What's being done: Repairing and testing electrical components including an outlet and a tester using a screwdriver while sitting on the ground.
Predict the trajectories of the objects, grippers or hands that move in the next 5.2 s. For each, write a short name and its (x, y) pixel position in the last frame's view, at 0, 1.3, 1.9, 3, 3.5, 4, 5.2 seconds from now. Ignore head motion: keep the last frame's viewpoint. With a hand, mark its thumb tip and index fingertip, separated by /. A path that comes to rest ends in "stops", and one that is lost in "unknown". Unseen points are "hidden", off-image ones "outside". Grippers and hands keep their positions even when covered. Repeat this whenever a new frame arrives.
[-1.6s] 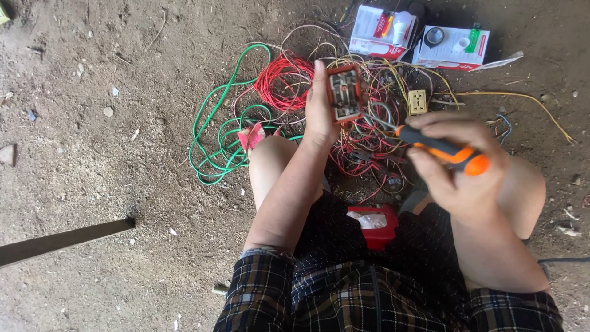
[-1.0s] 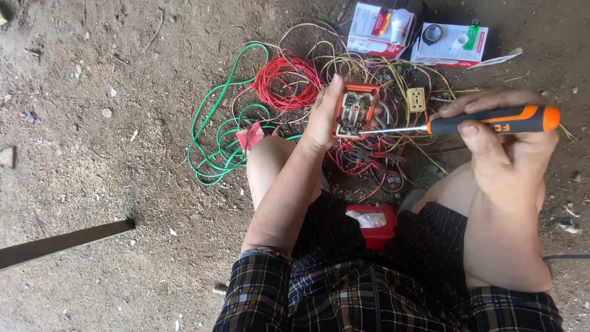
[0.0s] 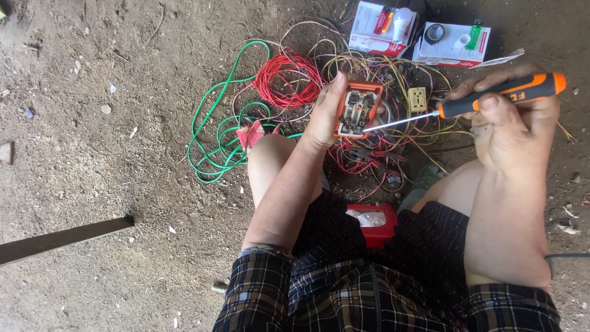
orange outlet base: (359, 111) (348, 89) (355, 94) (359, 96) (360, 97) (361, 96) (358, 85)
orange and black screwdriver: (468, 105) (438, 129) (447, 110) (452, 127) (456, 131) (456, 128) (462, 115)
left hand: (340, 74)/(369, 86) (321, 63)/(354, 62) (332, 66)/(363, 69) (334, 67)/(368, 72) (335, 67)/(368, 69) (337, 68)/(366, 71) (334, 66)/(365, 63)
right hand: (481, 100)/(489, 86) (426, 132)/(451, 113) (450, 107)/(467, 96) (450, 130)/(480, 113) (455, 137)/(486, 117) (460, 130)/(486, 113) (520, 103)/(494, 102)

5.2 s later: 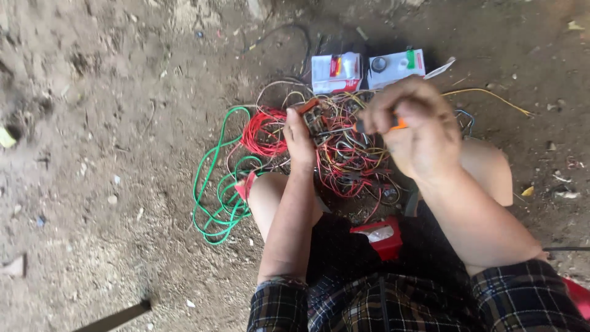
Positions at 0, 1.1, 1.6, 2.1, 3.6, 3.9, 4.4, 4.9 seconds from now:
orange outlet base: (313, 120) (330, 145) (341, 141) (341, 139) (325, 136) (332, 142) (339, 137) (336, 136)
orange and black screwdriver: (371, 125) hidden hidden (446, 94) (412, 96) (419, 93) (402, 125) (387, 132)
left hand: (288, 111)/(314, 102) (321, 112)/(337, 122) (332, 116)/(339, 121) (318, 116)/(344, 122) (296, 114)/(330, 116) (304, 117)/(342, 123) (312, 118)/(345, 117) (307, 116)/(341, 116)
right hand: (404, 107)/(388, 111) (428, 100)/(409, 108) unknown

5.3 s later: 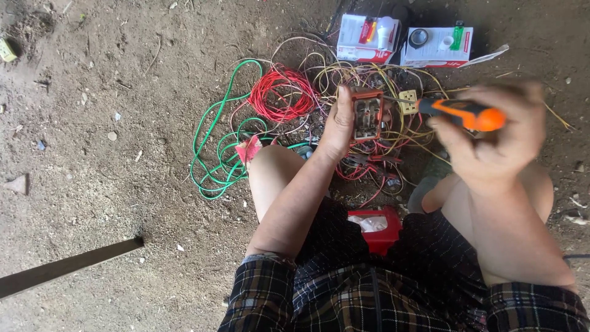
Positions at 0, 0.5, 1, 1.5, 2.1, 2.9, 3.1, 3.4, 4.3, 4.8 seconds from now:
orange outlet base: (367, 116) (371, 119) (370, 118) (360, 109) (360, 106) (355, 103) (356, 104) (356, 104) (342, 99) (343, 103)
orange and black screwdriver: (442, 109) (432, 121) (410, 128) (431, 131) (399, 140) (432, 127) (424, 127) (413, 127) (405, 129) (407, 134)
left hand: (339, 89)/(376, 93) (344, 92)/(383, 95) (341, 92)/(380, 89) (320, 84)/(367, 82) (312, 85)/(366, 71) (308, 81)/(359, 71) (310, 82)/(361, 71) (310, 81)/(362, 72) (293, 80)/(343, 68) (293, 79)/(344, 67)
right hand: (435, 112)/(485, 90) (427, 132)/(481, 108) (412, 137)/(431, 117) (430, 143)/(470, 113) (400, 152)/(410, 128) (437, 133)/(470, 111) (421, 137)/(450, 114) (399, 141)/(433, 115) (402, 140)/(423, 115) (401, 144)/(427, 119)

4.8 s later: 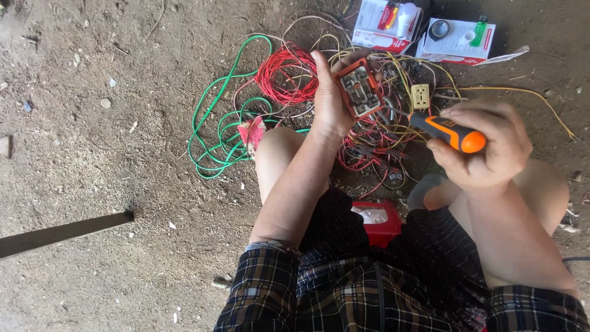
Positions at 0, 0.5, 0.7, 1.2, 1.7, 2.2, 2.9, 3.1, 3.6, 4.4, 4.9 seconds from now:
orange and black screwdriver: (434, 126) (434, 140) (421, 138) (432, 141) (447, 130) (450, 127) (473, 95) (488, 96) (454, 126) (465, 109) (494, 112)
right hand: (426, 137)/(458, 111) (432, 154)/(463, 125) (413, 152)/(442, 123) (432, 155)/(463, 130) (448, 145)/(492, 116) (445, 142)/(500, 116) (534, 85)/(538, 69) (556, 92)/(558, 73) (470, 138)/(498, 111) (509, 109)/(523, 89) (570, 123)/(566, 94)

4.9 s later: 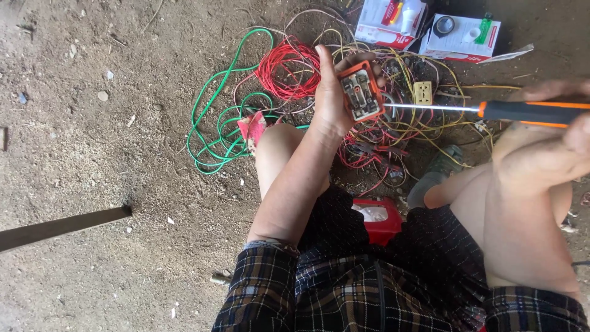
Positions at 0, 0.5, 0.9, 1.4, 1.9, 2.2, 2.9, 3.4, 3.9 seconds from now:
orange outlet base: (360, 92) (366, 92) (366, 77) (365, 85) (385, 87) (407, 66) (366, 105) (371, 96) (356, 80)
orange and black screwdriver: (502, 111) (445, 141) (465, 123) (465, 72) (469, 68) (472, 66) (480, 60) (436, 102) (398, 106)
cream outlet cover: (422, 93) (422, 93) (422, 93) (422, 93) (417, 84) (415, 84) (452, 21) (394, 86) (368, 80)
left hand: (316, 51)/(371, 56) (323, 53)/(373, 54) (334, 49)/(366, 48) (328, 47)/(360, 52) (345, 55)/(384, 68) (374, 37)/(401, 58) (320, 72)/(363, 71) (310, 70)/(371, 54) (310, 56)/(367, 39)
right hand: (582, 123)/(578, 93) (452, 156)/(477, 129) (475, 140)/(507, 112) (459, 77)/(465, 75) (414, 92)/(431, 94) (406, 97)/(424, 94) (470, 24)/(462, 39) (404, 110)/(417, 82) (370, 108)/(388, 77)

